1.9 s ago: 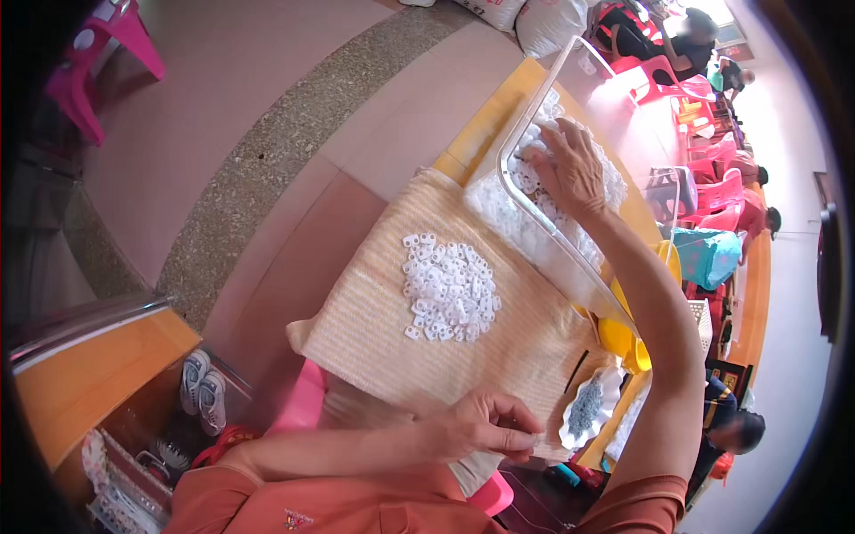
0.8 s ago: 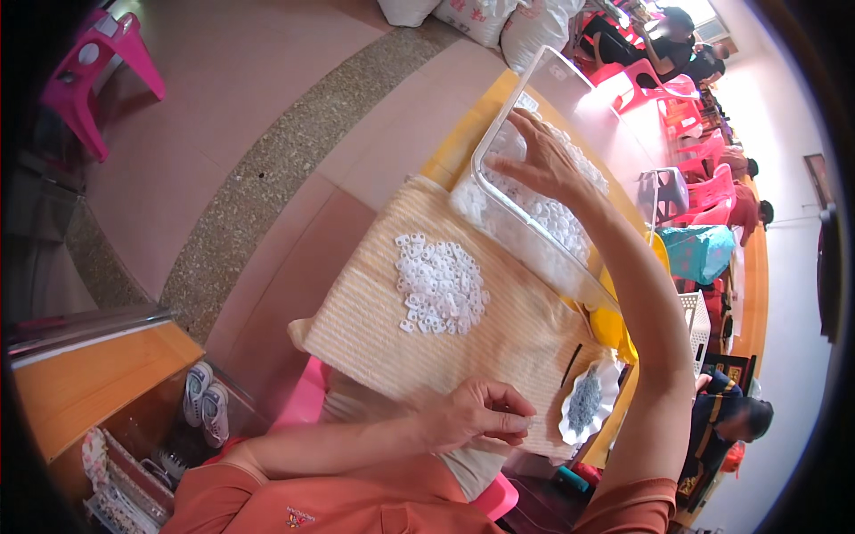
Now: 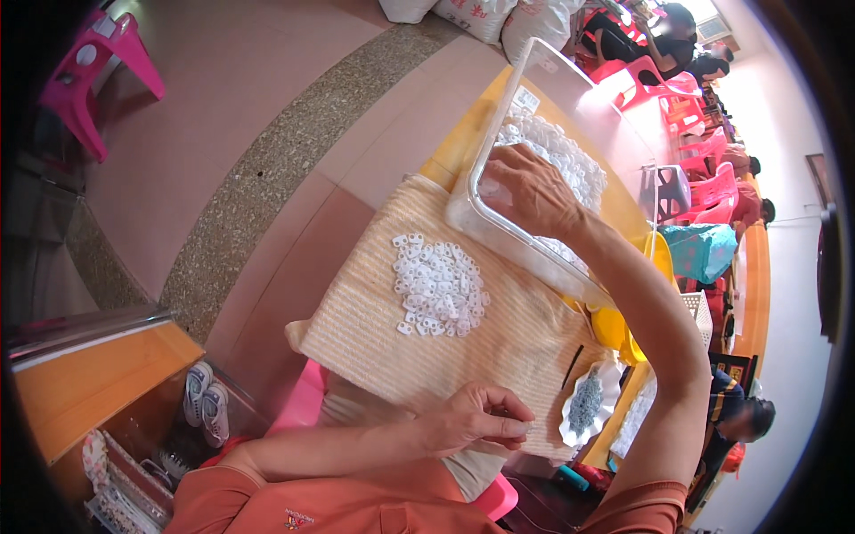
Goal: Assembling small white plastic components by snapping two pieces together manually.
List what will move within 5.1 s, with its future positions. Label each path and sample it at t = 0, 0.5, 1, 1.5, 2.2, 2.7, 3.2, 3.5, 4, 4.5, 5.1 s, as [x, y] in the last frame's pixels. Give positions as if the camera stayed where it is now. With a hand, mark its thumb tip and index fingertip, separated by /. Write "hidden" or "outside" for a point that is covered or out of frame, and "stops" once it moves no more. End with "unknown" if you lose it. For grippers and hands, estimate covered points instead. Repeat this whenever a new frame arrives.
handful of white oval plastic shells: hidden hidden hidden hidden hidden hidden [539, 332] [535, 346] [544, 352] stops
small white plastic insert: [528, 427] [529, 426] [529, 426] [528, 421] [522, 413] [523, 401] [524, 400] [519, 397] stops
left hand: [523, 424]/[528, 419] [519, 428]/[526, 421] [520, 428]/[525, 421] [519, 423]/[524, 418] [513, 413]/[520, 407] [511, 396]/[518, 389] [508, 396]/[516, 390] [507, 393]/[514, 386] stops
right hand: [489, 202]/[476, 166] [494, 181]/[485, 166] [510, 167]/[505, 156] [506, 177]/[516, 175] [577, 201]/[583, 204] [581, 338]/[583, 338] [530, 340]/[535, 333] [541, 350]/[550, 338] [544, 381]/[550, 373] [524, 386]/[532, 384] [522, 392]/[525, 383]

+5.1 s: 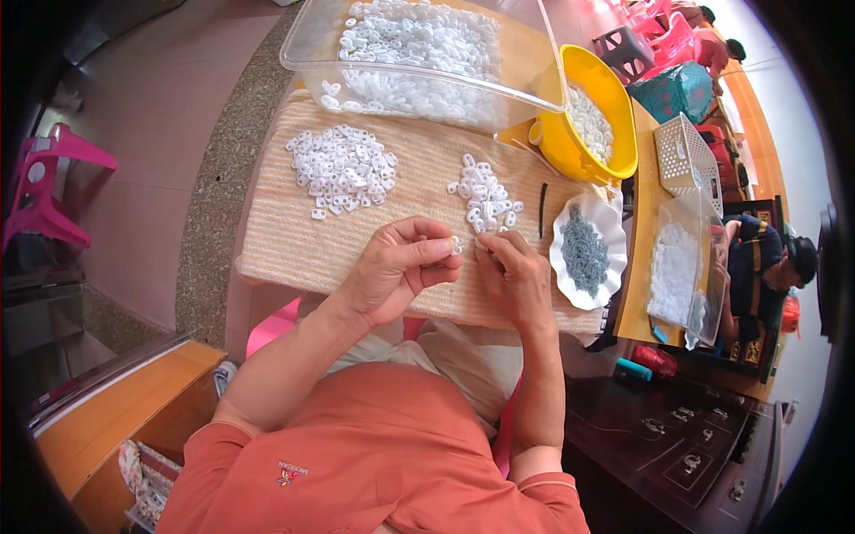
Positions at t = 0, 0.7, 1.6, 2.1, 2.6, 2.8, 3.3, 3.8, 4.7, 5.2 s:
small white plastic insert: [456, 246] [460, 251] [462, 257] [462, 256] [463, 258] [464, 258] [465, 261] [467, 262] [470, 268] [472, 274]
white oval two-hole plastic shell: [480, 240] [483, 251] [474, 257] [479, 257] [481, 257] [481, 258] [475, 262] [475, 264] [476, 266] [477, 273]
left hand: [438, 241]/[444, 233] [447, 249]/[452, 241] [451, 257]/[456, 247] [454, 258]/[455, 249] [455, 258]/[457, 250] [457, 259]/[458, 250] [458, 261]/[461, 253] [460, 264]/[464, 254] [464, 265]/[467, 258] [465, 271]/[462, 271]
right hand: [488, 252]/[487, 240] [483, 261]/[483, 238] [474, 272]/[470, 244] [476, 271]/[475, 244] [479, 274]/[478, 246] [479, 273]/[478, 246] [473, 274]/[474, 249] [476, 276]/[475, 251] [474, 280]/[472, 253] [469, 286]/[470, 261]

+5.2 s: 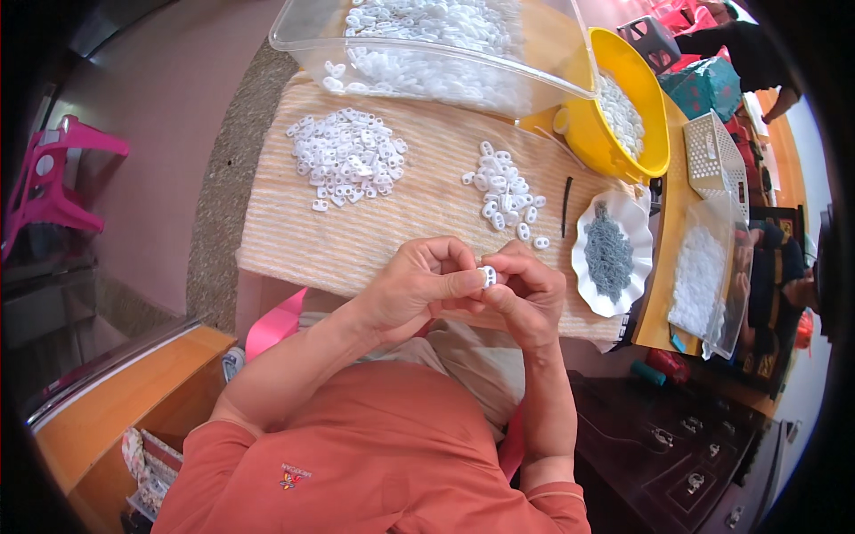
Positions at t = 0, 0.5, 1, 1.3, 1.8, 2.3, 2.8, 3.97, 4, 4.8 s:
white oval two-hole plastic shell: [489, 276] [485, 277] [646, 149] hidden hidden hidden hidden hidden hidden hidden
left hand: [475, 275]/[473, 274] [476, 277]/[473, 275] [475, 264]/[478, 266] [469, 257]/[470, 258] [472, 258]/[472, 259] [469, 249]/[465, 253] [388, 193]/[382, 177] [388, 188]/[385, 185] [389, 188]/[386, 184] [387, 186]/[382, 179]
right hand: [480, 290]/[482, 262] [481, 292]/[481, 272] [648, 157]/[649, 156] [545, 224]/[549, 214] [518, 242]/[527, 233] [476, 226]/[481, 212] [446, 211]/[448, 202] [529, 270]/[536, 262] [529, 268]/[536, 258] [515, 254]/[521, 245]

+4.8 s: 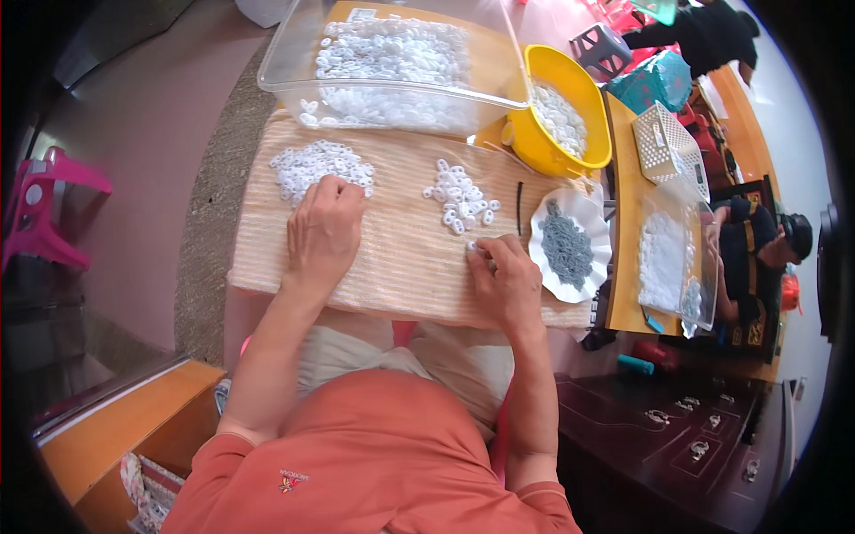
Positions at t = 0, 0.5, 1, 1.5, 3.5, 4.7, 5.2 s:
small white plastic insert: hidden hidden hidden [420, 231] [453, 280] hidden [450, 269]
tiny gray metal spring: hidden hidden hidden hidden [568, 291] hidden [459, 274]
left hand: [362, 205]/[357, 198] [362, 192]/[361, 185] [381, 203]/[378, 196] [415, 236]/[420, 224] [450, 286]/[451, 279] [456, 290]/[459, 282] [446, 275]/[450, 262]
right hand: [479, 255]/[484, 247] [556, 282]/[562, 277] [553, 303]/[565, 291] [550, 299]/[565, 283] [563, 294]/[565, 296] [469, 264]/[467, 265] [468, 278]/[465, 279]

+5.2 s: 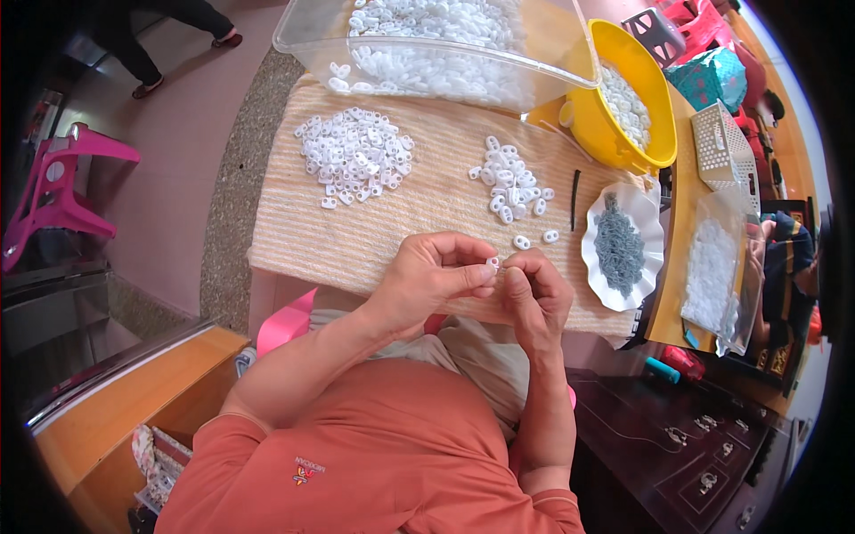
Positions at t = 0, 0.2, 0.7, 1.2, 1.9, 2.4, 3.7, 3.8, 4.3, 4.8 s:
white oval two-hole plastic shell: [521, 242] [521, 242] [521, 242] [521, 242] [521, 242] [521, 242] [524, 249] [524, 249] [528, 254] [532, 255]
right hand: [511, 273]/[508, 273] [508, 274]/[507, 274] [509, 274]/[507, 273] [506, 275]/[505, 274] [501, 274]/[499, 274] [510, 267]/[506, 255] [526, 257]/[531, 239] [526, 257]/[530, 240] [526, 261]/[533, 244] [526, 266]/[533, 242]

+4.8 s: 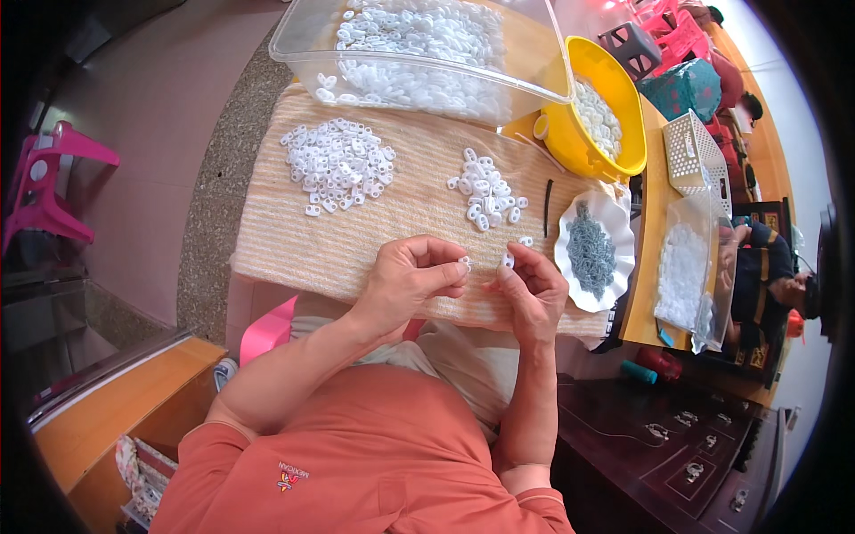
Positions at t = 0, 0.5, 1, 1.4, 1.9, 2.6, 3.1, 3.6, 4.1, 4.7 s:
small white plastic insert: [465, 263] [465, 263] [466, 264] [466, 264] [466, 267] [469, 275] [470, 275] stops
white oval two-hole plastic shell: [508, 260] [508, 265] [482, 259] [492, 266] [490, 272] [489, 273] [489, 275] [484, 276] stops
right hand: [502, 271]/[508, 248] [520, 259]/[511, 255] [495, 277]/[490, 258] [495, 281]/[499, 259] [489, 283]/[495, 260] [489, 288]/[490, 261] [488, 291]/[489, 262] stops

